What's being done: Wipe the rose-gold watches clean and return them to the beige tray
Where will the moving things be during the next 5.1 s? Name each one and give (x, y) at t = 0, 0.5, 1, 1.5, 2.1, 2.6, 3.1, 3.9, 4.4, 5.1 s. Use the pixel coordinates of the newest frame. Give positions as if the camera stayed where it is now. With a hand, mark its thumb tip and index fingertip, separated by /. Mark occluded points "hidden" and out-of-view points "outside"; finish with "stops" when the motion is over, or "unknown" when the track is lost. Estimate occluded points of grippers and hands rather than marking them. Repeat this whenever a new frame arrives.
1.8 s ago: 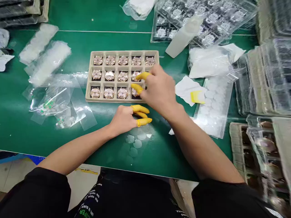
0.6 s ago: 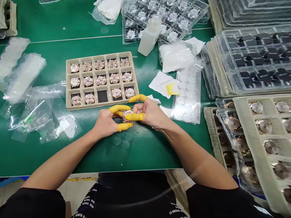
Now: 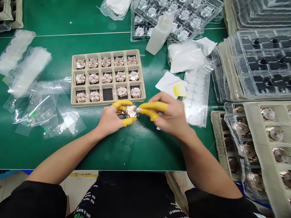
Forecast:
rose-gold watch: (131, 111) (130, 111) (129, 111) (129, 108) (130, 110) (135, 119) (137, 124) (132, 114) stops
small white wipe: (143, 110) (143, 111) (133, 110) (135, 113) (162, 97) stops
left hand: (135, 120)/(132, 105) (134, 120)/(132, 105) (135, 119)/(132, 104) (135, 119)/(130, 103) (136, 120)/(129, 103) (136, 126)/(137, 112) (137, 129)/(141, 120) (136, 123)/(135, 107) stops
right hand: (141, 109)/(138, 106) (136, 108)/(135, 109) (134, 108)/(134, 108) (136, 103)/(137, 103) (136, 113)/(135, 101) (140, 110)/(140, 98) (144, 116)/(140, 107) (137, 114)/(138, 113) (135, 115)/(135, 113) (134, 113)/(135, 112)

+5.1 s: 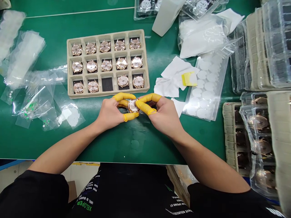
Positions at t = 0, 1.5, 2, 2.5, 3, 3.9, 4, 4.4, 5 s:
rose-gold watch: (133, 106) (134, 105) (133, 105) (132, 106) (133, 105) (133, 104) (134, 103) (136, 82) (104, 88)
yellow and white pad: (189, 79) (189, 82) (171, 89) (142, 106) (147, 102) (156, 97) (161, 92) (162, 91) (163, 89)
left hand: (137, 116)/(136, 99) (138, 115)/(135, 99) (137, 115)/(134, 99) (137, 115)/(134, 99) (137, 114)/(134, 98) (137, 114)/(135, 97) (136, 113)/(136, 97) (139, 115)/(140, 99) (136, 114)/(137, 111)
right hand: (135, 105)/(136, 103) (190, 91)/(194, 87) (154, 98)/(163, 89) (143, 107)/(146, 110) (142, 106)/(144, 110) (158, 92)/(163, 92) (155, 92)/(159, 80) (135, 80)/(139, 73) (102, 85)/(103, 82)

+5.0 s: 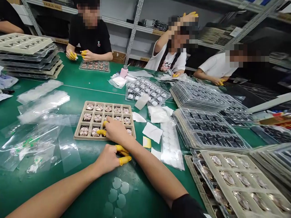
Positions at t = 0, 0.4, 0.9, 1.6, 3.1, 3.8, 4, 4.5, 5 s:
rose-gold watch: (95, 132) (96, 131) (119, 133) (126, 148) (126, 147) (128, 149) (126, 147) (125, 145) (126, 148)
white cleaning cloth: (153, 132) (153, 132) (153, 132) (153, 132) (142, 142) (141, 137) stops
left hand: (129, 159)/(130, 157) (128, 158)/(130, 156) (128, 155)/(128, 148) (128, 157)/(127, 145) (129, 155)/(126, 141) (130, 158)/(128, 144) (129, 156)/(126, 142) (130, 155)/(126, 140) (128, 157)/(127, 142)
right hand: (104, 130)/(105, 128) (101, 133)/(100, 131) (115, 135)/(117, 126) (138, 141)/(138, 134) (137, 138)/(137, 137) (137, 148)/(137, 149) (136, 151)/(135, 148) (139, 147)/(138, 149) (127, 151)/(128, 149)

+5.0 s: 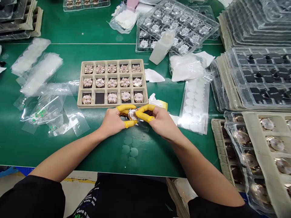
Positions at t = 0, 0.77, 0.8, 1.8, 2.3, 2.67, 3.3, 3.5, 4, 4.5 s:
rose-gold watch: (133, 114) (132, 115) (133, 115) (134, 114) (132, 115) (133, 114) (138, 111) (131, 94) (113, 96) (99, 98)
rose-gold watch: (87, 99) (87, 99) (87, 99) (87, 99) (87, 99) (87, 99) (87, 99) (87, 99) (87, 99) (117, 102)
yellow and white pad: (161, 105) (161, 105) (161, 105) (193, 94) (141, 114) (148, 109) (150, 108) (151, 108) (153, 107) (160, 105)
left hand: (136, 123)/(135, 108) (136, 123)/(136, 108) (136, 123)/(136, 108) (136, 123)/(136, 109) (135, 123)/(135, 109) (137, 122)/(135, 107) (136, 122)/(137, 103) (136, 122)/(142, 116) unknown
right hand: (134, 117)/(135, 115) (134, 116)/(136, 115) (134, 116)/(136, 115) (177, 96)/(187, 93) (139, 117)/(138, 116) (144, 109)/(146, 111) (138, 112)/(142, 105) (130, 94)/(135, 87) (93, 98)/(94, 96) (110, 100)/(115, 90)

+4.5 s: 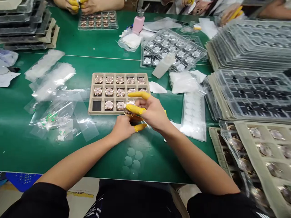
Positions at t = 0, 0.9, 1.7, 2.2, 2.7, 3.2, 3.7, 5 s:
rose-gold watch: (130, 109) (142, 119) (137, 122) (142, 118) (146, 125) (148, 129) (142, 119) (142, 121)
white cleaning cloth: (158, 110) (158, 110) (142, 123) (156, 111) (157, 109) stops
yellow and white pad: (165, 113) (175, 110) (178, 110) stops
left hand: (144, 126)/(141, 122) (145, 128)/(141, 115) (144, 129)/(142, 116) (147, 127)/(142, 113) (148, 133)/(147, 120) (148, 137)/(150, 124) (145, 129)/(142, 114) (145, 130)/(143, 115)
right hand: (125, 107)/(127, 99) (170, 110)/(174, 107) (145, 120)/(144, 120) (156, 111)/(155, 106) (154, 120)/(150, 116) (153, 119)/(151, 118) (149, 120)/(147, 119) (145, 119)/(145, 121)

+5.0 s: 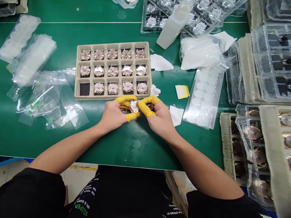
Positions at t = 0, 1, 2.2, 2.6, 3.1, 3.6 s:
yellow and white pad: (182, 91) (182, 91) (144, 107) (143, 107) (141, 110) (173, 88)
right hand: (139, 105)/(140, 106) (157, 90)/(152, 91) (144, 109)/(147, 106) (142, 108)/(142, 104) (140, 111)/(140, 105) (176, 88)/(184, 81)

